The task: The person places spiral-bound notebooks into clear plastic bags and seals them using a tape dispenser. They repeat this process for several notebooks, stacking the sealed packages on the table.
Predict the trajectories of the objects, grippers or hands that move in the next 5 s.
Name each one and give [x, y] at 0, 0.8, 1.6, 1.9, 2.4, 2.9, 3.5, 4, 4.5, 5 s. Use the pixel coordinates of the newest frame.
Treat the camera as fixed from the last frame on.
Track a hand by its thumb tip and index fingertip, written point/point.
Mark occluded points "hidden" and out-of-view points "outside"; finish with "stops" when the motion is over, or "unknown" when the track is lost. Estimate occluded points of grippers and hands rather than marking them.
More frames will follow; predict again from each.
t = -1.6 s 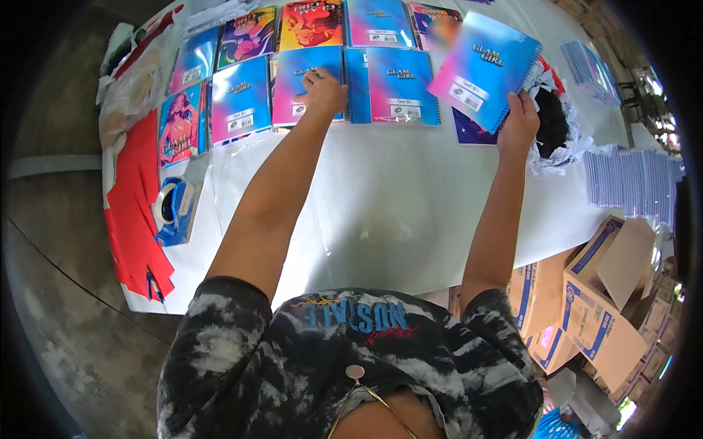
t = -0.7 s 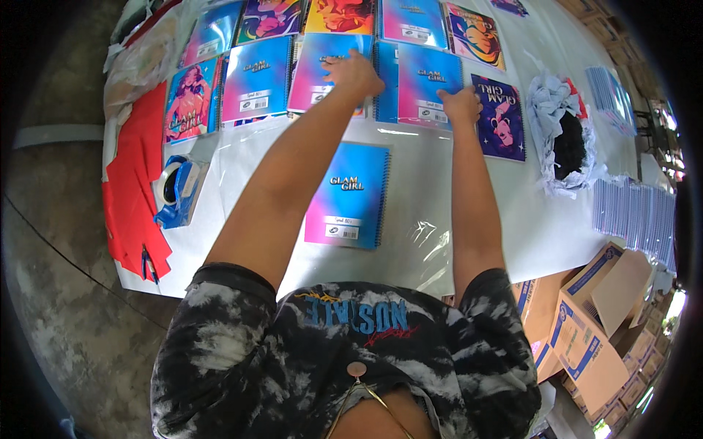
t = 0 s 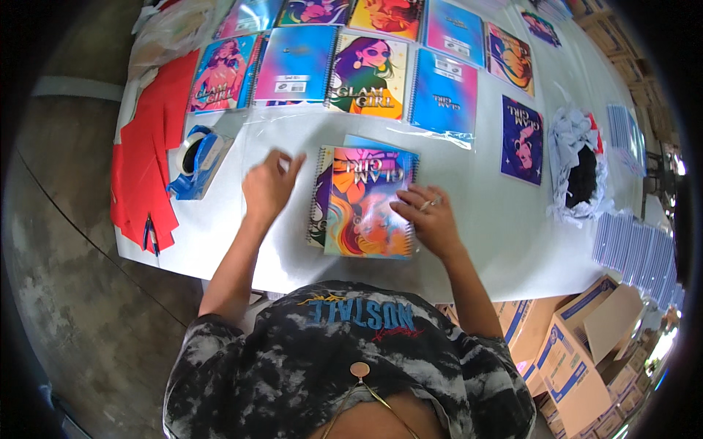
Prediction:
orange and purple spiral notebook: [370, 203] [367, 198] [396, 235] [396, 235] hidden hidden hidden hidden hidden hidden
blue multicolored spiral notebook: [294, 66] [350, 73] [356, 207] [356, 207] hidden hidden hidden hidden hidden hidden
pink and blue portrait notebook: [224, 74] [224, 74] [220, 88] [214, 52] [315, 208] [359, 227] stops
red and yellow spiral notebook: [387, 14] hidden [374, 10] [387, 18] [388, 202] [407, 185] [407, 185] [407, 185] [407, 185] hidden
green portrait spiral notebook: [248, 15] [248, 15] [248, 15] [248, 15] [248, 15] [235, 14] [244, 14] [243, 6] [223, 71] [160, 238]
purple and yellow spiral notebook: [315, 11] [315, 11] [315, 11] [315, 11] [315, 11] [315, 11] [308, 6] [307, 13] [305, 14] [377, 155]
left hand: [302, 161]/[284, 165] [305, 98]/[295, 110] [222, 79]/[203, 68] [184, 29]/[174, 32] [287, 189]/[276, 177] [258, 16]/[247, 7] [274, 31]/[248, 19] [241, 10]/[237, 12] [192, 116]/[200, 123] [173, 243]/[200, 197]
right hand: [410, 213]/[401, 203] [399, 197]/[414, 173] [366, 34]/[411, 16] [405, 8]/[427, 7] [396, 216]/[403, 211] [378, 20]/[382, 20] [302, 21]/[340, 0] [324, 33]/[352, 2] [349, 4]/outside [407, 226]/[396, 215]

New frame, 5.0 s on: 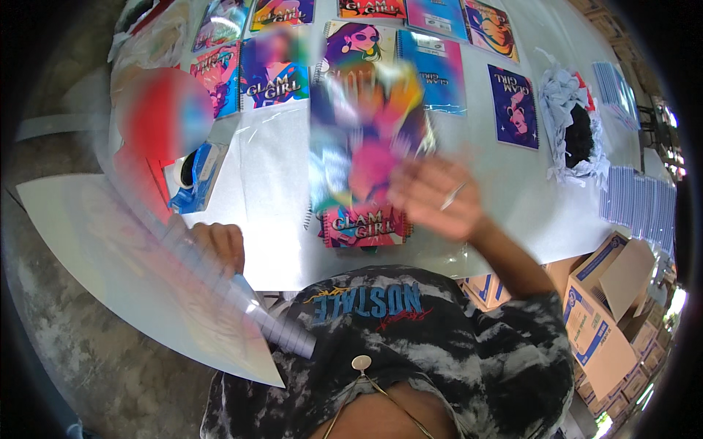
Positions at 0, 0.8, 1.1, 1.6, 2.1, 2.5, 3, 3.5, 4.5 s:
green portrait spiral notebook: [165, 252] [359, 200] [359, 200] [359, 200] hidden hidden hidden hidden hidden
purple portrait notebook with blue back: [436, 15] [421, 8] [416, 10] [478, 26] [376, 201] [373, 203] [396, 200] hidden hidden
orange portrait notebook with blue back: [490, 27] [490, 27] [490, 27] [490, 27] [490, 27] [478, 23] [337, 205] [337, 223] hidden
bundle of spiral notebooks: hidden hidden hidden hidden hidden hidden hidden [351, 213] [361, 226]
left hand: [178, 255]/[198, 206] [304, 210]/[294, 208] [313, 205]/[307, 202] [270, 207]/[262, 202] [366, 219]/[351, 180] [361, 215]/[348, 186] [320, 193]/[292, 179] [326, 213]/[308, 187] [348, 256]/[332, 219]
right hand: [409, 202]/[396, 192] [427, 25]/[451, 23] [416, 34]/[453, 24] [462, 33]/[463, 20] [440, 103]/[427, 86] [498, 38]/[498, 35] [411, 201]/[414, 181] [369, 220]/[397, 181] [379, 261]/[393, 198]

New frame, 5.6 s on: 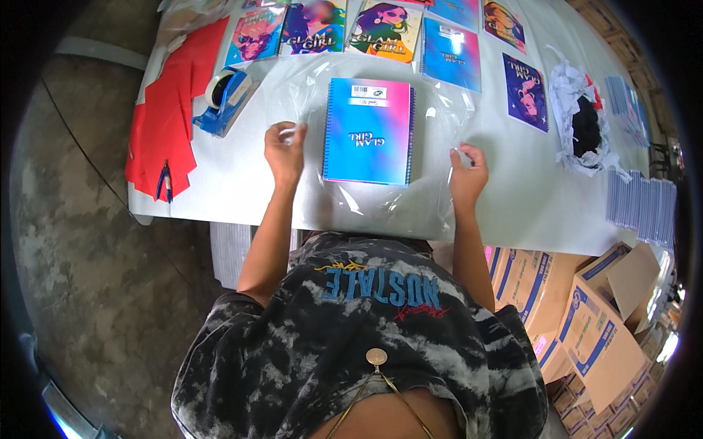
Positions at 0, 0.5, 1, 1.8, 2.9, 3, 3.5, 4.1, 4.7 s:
bundle of spiral notebooks: [368, 131] [368, 131] [387, 131] [377, 136] [385, 134] [385, 133] [386, 134] [381, 135] [380, 124]
clear plastic wrap: [373, 148] [379, 147] [390, 151] [383, 141] [385, 148] [385, 142] [386, 143] [380, 147] [380, 124]
left hand: [304, 126]/[285, 123] [311, 140]/[306, 147] [353, 125]/[347, 132] [394, 17]/[378, 11] [369, 210]/[368, 175] [259, 132]/[222, 114] [230, 124]/[239, 135] [364, 107]/[353, 118] [345, 108]/[322, 78]
right hand: [452, 151]/[464, 144] [475, 139]/[470, 144] [434, 131]/[435, 137] [370, 137]/[377, 140] [374, 141]/[380, 146] [376, 146]/[382, 150] [375, 147]/[372, 97] [370, 145]/[370, 89] [413, 129]/[440, 93]

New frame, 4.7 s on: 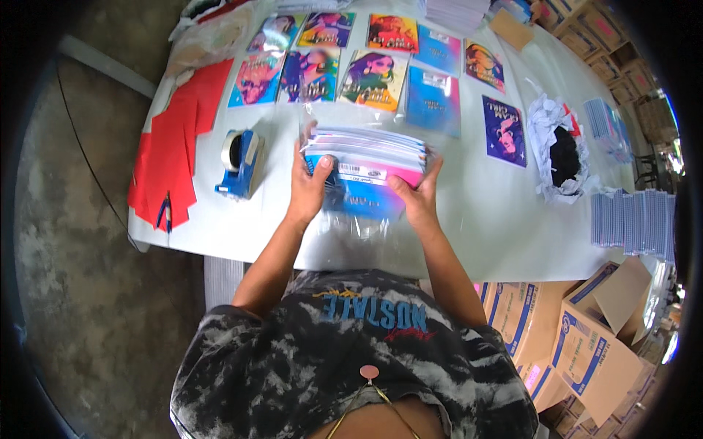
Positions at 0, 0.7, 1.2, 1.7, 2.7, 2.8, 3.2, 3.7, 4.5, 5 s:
bundle of spiral notebooks: [364, 170] [357, 158] [358, 156] [359, 160] [361, 156] [361, 155] [342, 163] [341, 154] [328, 153] [335, 146]
clear plastic wrap: [364, 170] [357, 158] [358, 156] [359, 160] [361, 162] [360, 162] [343, 165] [341, 154] [327, 148] [335, 141]
left hand: [331, 156]/[313, 127] [296, 149]/[295, 124] [376, 178]/[361, 132] [355, 162]/[365, 146] [223, 163]/[231, 163] [318, 167]/[331, 185] [357, 197]/[351, 219] [317, 173]/[300, 140] [300, 157]/[298, 143] [347, 170]/[329, 130]
right hand: [391, 174]/[418, 139] [381, 147]/[402, 128] [364, 175]/[379, 142] [375, 165]/[376, 151] [371, 169]/[373, 176] [372, 170]/[372, 178] [350, 174]/[350, 112] [375, 183]/[395, 133] [328, 140]/[329, 110] [341, 170]/[342, 137]

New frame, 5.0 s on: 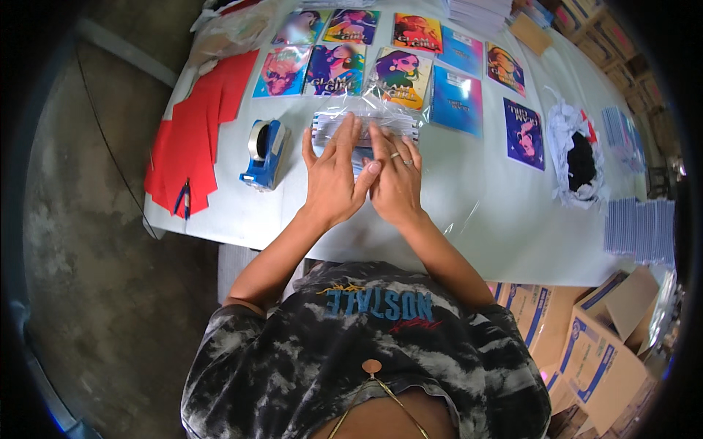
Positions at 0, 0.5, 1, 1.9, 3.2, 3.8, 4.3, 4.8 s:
clear plastic wrap: [366, 132] [365, 135] [364, 145] [361, 147] hidden hidden hidden hidden
dark purple spiral notebook: [524, 134] [524, 134] [524, 134] [524, 134] [524, 134] [524, 134] [513, 132] [510, 123]
orange and purple spiral notebook: [456, 101] [456, 101] [456, 101] [456, 101] [456, 101] [456, 101] [441, 97] [440, 79]
left hand: [377, 161]/[360, 122] [369, 115]/[370, 106] [279, 156]/[272, 152] [363, 162]/[364, 186] [492, 157]/[490, 141] [443, 159]/[444, 137] [469, 120]/[446, 93] [439, 87]/[420, 80]
right hand: [370, 161]/[373, 129] [369, 155]/[364, 134] [376, 161]/[372, 165] [373, 161]/[371, 154] unknown

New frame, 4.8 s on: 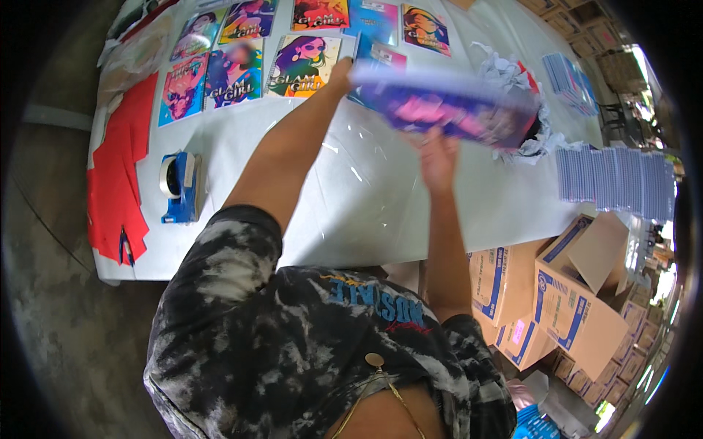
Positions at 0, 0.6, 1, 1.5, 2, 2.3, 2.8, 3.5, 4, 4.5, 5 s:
dark purple spiral notebook: [445, 108] [437, 200] [370, 200] [371, 186] stops
orange and purple spiral notebook: [373, 64] [265, 62] [147, 71] [329, 182] stops
cream and yellow spiral notebook: [302, 66] [302, 66] [302, 66] [302, 66] [331, 71] [348, 55] [327, 182] [338, 142] [338, 142] [338, 142] hidden
pink and blue portrait notebook: [182, 90] [182, 90] [182, 90] [182, 90] [182, 90] [208, 74] [209, 77] [204, 75] [318, 187] stops
blue multicolored spiral notebook: [235, 74] [235, 74] [235, 74] [235, 74] [270, 61] [268, 66] [268, 66] [268, 66] [268, 66] [307, 67] [324, 181]
red and yellow spiral notebook: [321, 13] [321, 13] [321, 13] [321, 13] [321, 13] [321, 13] [321, 13] [321, 13] [321, 13] [321, 13] [354, 17]
left hand: [372, 72]/[353, 66] [208, 71]/[229, 48] [117, 117]/[128, 60] [266, 157]/[278, 153] [277, 72]/[239, 65] [242, 71]/[222, 69] [231, 97]/[215, 76] [204, 87]/[198, 77] [275, 152]/[282, 132] [259, 38]/[272, 31] [315, 56]/[317, 36]
right hand: [435, 131]/[436, 115] [423, 220]/[433, 210] [389, 194]/[391, 184] [395, 171]/[390, 153] [296, 71]/[338, 56] [340, 55]/[341, 45] [362, 176]/[345, 157] [400, 168]/[413, 150] [405, 161]/[415, 145] [433, 131]/[439, 116] [367, 25]/[377, 15]

